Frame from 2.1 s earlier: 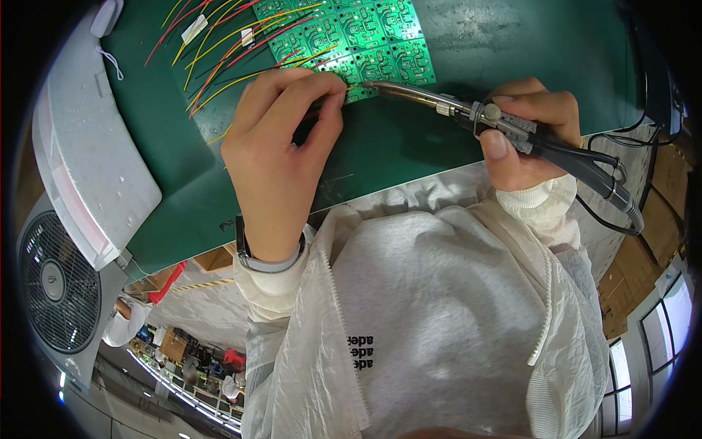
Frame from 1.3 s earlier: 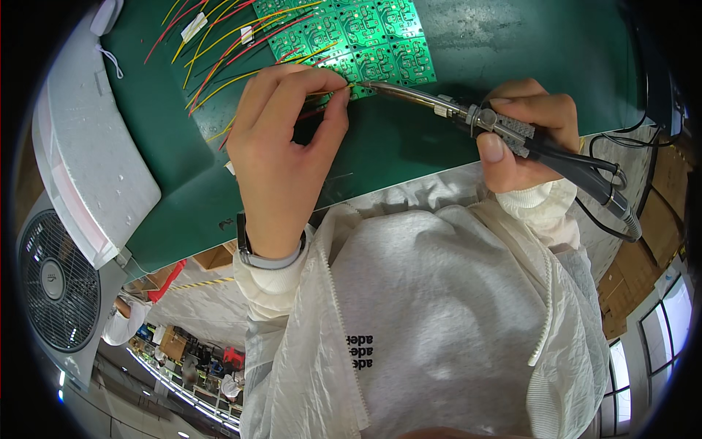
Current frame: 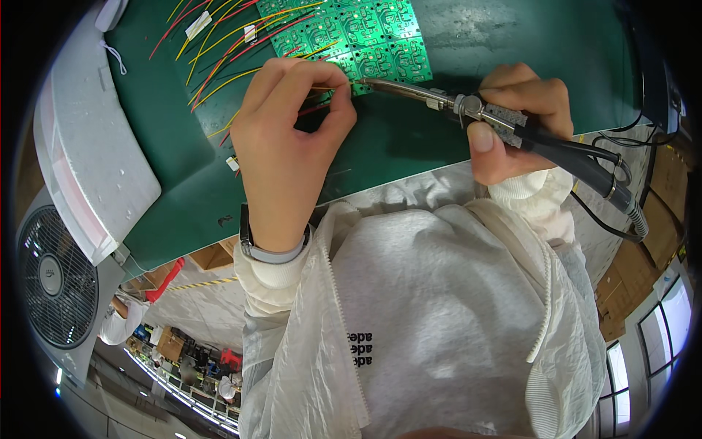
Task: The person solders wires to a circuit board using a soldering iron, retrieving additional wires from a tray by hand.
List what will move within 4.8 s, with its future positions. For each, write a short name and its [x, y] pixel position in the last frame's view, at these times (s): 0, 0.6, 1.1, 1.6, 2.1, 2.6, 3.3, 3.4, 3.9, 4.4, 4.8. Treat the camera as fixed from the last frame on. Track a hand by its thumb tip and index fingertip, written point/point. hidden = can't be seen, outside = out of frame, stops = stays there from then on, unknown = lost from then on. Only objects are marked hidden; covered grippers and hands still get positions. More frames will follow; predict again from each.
soldering iron with solder feeder: [494, 116] [544, 90] [532, 79] [540, 74] stops
yellow wire: [318, 90] [278, 116] stops
left hand: [334, 92]/[333, 81] [327, 81]/[333, 68] [155, 137]/[165, 97] unknown
right hand: [464, 127]/[495, 94] [533, 96]/[551, 69] [533, 89]/[550, 72] [528, 72]/[544, 64] [530, 69]/[545, 63] [527, 69]/[545, 62] [529, 68]/[548, 58] [525, 67]/[544, 57] [529, 69]/[550, 63] stops

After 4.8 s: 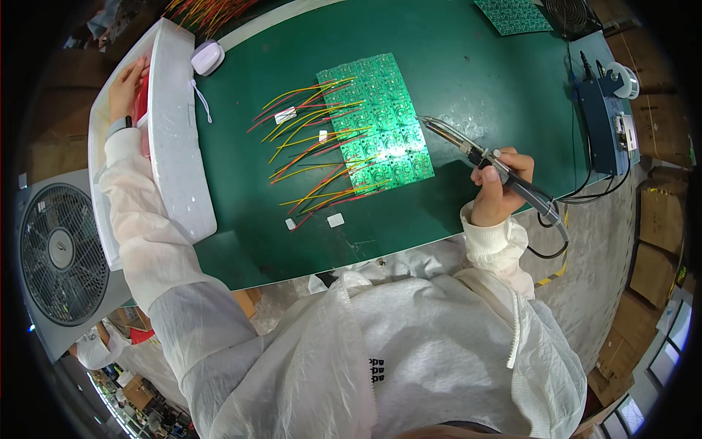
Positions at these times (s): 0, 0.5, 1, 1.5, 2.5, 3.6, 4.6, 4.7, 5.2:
soldering iron with solder feeder: [493, 166] [496, 79] [454, 76] [445, 80] [444, 81] [437, 81] [433, 86] [433, 86] [441, 81]
left hand: [141, 62]/[144, 60] [233, 51]/[239, 45] [337, 74]/[339, 68] [340, 79]/[341, 73] [338, 77]/[344, 70] [348, 77]/[354, 69] unknown
right hand: [487, 165]/[500, 155] [485, 82]/[498, 78] [438, 74]/[457, 68] [432, 77]/[452, 73] [431, 77]/[450, 73] [420, 81]/[441, 72] [415, 86]/[436, 77] [414, 86]/[435, 76] [425, 82]/[444, 73]

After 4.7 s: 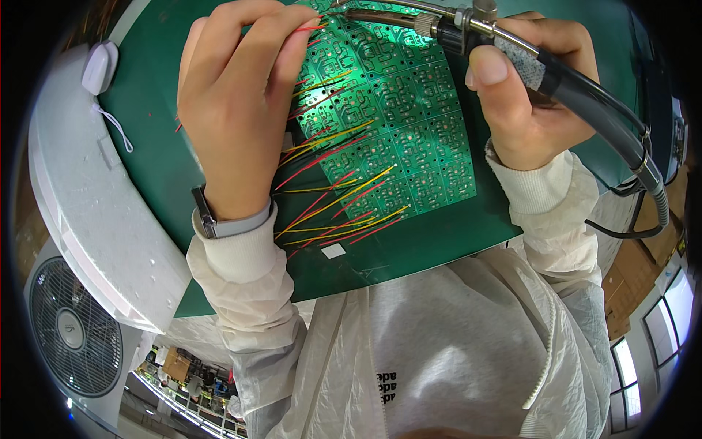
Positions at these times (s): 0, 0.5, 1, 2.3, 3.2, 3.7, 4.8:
soldering iron with solder feeder: [508, 57] [528, 51] [542, 48] [562, 98] [532, 114] [525, 117] [563, 109]
red wire: [306, 29] [305, 28] [271, 21] [271, 35] stops
red wire: hidden hidden hidden [337, 61] [303, 78] [302, 78] [315, 82]
red wire: hidden hidden hidden [317, 81] [313, 98] [316, 96] [302, 69]
left hand: [311, 27]/[322, 9] [309, 25]/[320, 7] [271, 9]/outside [322, 66]/[322, 57] [326, 75]/[322, 64] [330, 74]/[326, 63] [328, 65]/[344, 36]
right hand: [467, 51]/[508, 31] [496, 49]/[527, 31] [519, 40]/[543, 28] [544, 97]/[561, 79] [504, 112]/[531, 87] [499, 117]/[528, 90] [545, 108]/[565, 86]

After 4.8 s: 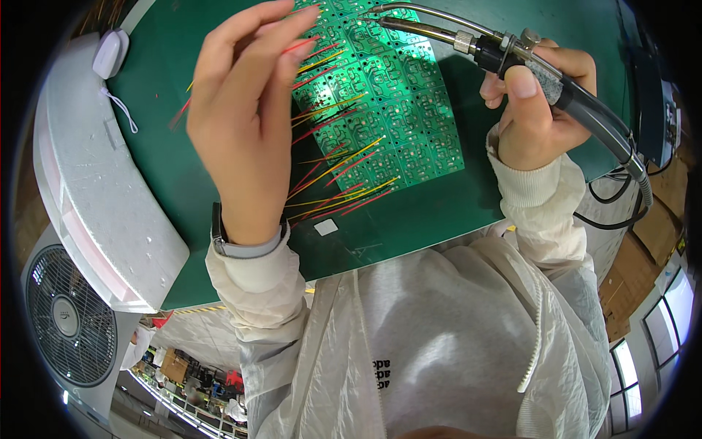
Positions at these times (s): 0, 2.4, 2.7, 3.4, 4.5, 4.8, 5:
soldering iron with solder feeder: [535, 71] [520, 129] [519, 129] [524, 132] [522, 134] [533, 130] [546, 118]
red wire: [296, 45] [328, 102] [330, 102] [336, 102] [331, 105] [268, 135] [268, 135]
left hand: [318, 41]/[332, 18] [343, 100]/[341, 95] [344, 100]/[342, 95] [348, 100]/[347, 94] [343, 102]/[341, 97] [341, 97]/[342, 91] [304, 95]/[297, 74]
right hand: [515, 70]/[536, 53] [494, 132]/[527, 105] [492, 133]/[527, 103] [495, 136]/[531, 106] [496, 139]/[530, 108] [509, 130]/[540, 105] [523, 118]/[547, 99]

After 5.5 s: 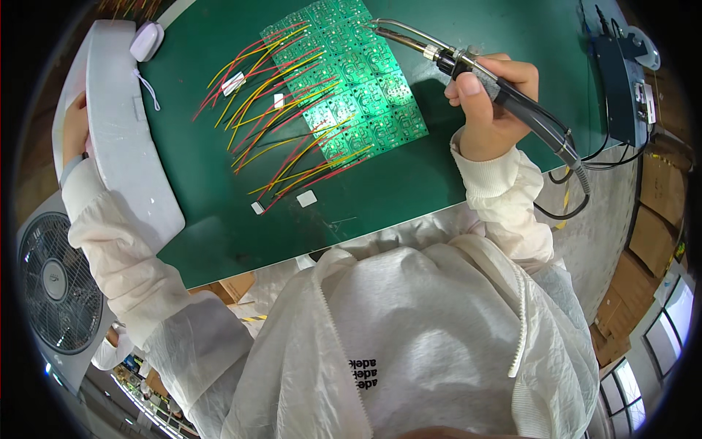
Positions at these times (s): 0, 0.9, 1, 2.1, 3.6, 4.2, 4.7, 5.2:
soldering iron with solder feeder: [480, 78] [420, 89] [428, 88] [484, 128] [453, 141] [452, 143] [470, 140] [478, 134]
red wire: hidden hidden hidden [329, 106] [307, 122] [313, 117] [319, 113] [306, 124]
right hand: [457, 78]/[483, 64] [384, 94]/[416, 70] [394, 93]/[428, 70] [470, 128]/[491, 110] [427, 148]/[458, 122] [426, 152]/[457, 123] [448, 143]/[478, 121] [456, 137]/[488, 116]

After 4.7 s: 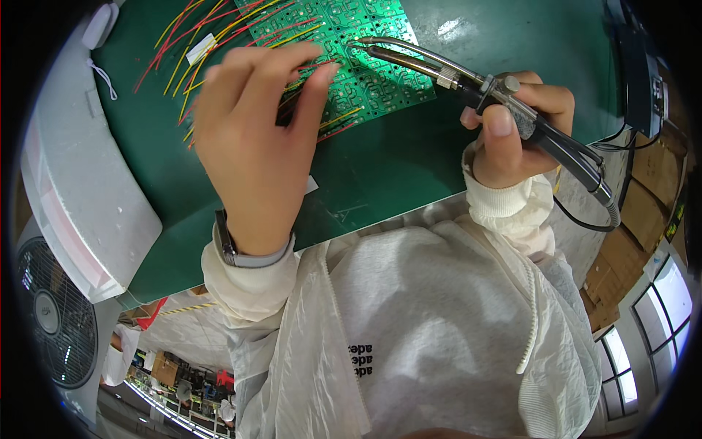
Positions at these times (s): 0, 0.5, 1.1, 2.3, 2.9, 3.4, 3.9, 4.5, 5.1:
soldering iron with solder feeder: [509, 108] [518, 102] [520, 101] [526, 130] [503, 142] [500, 139] stops
red wire: [309, 67] [293, 82] stops
red wire: hidden hidden hidden [302, 116] [309, 116] [313, 116] stops
right hand: [484, 108]/[516, 86] [494, 102]/[527, 82] [494, 100]/[522, 79] [511, 131]/[531, 110] [475, 149]/[506, 120] [474, 142]/[505, 116] unknown

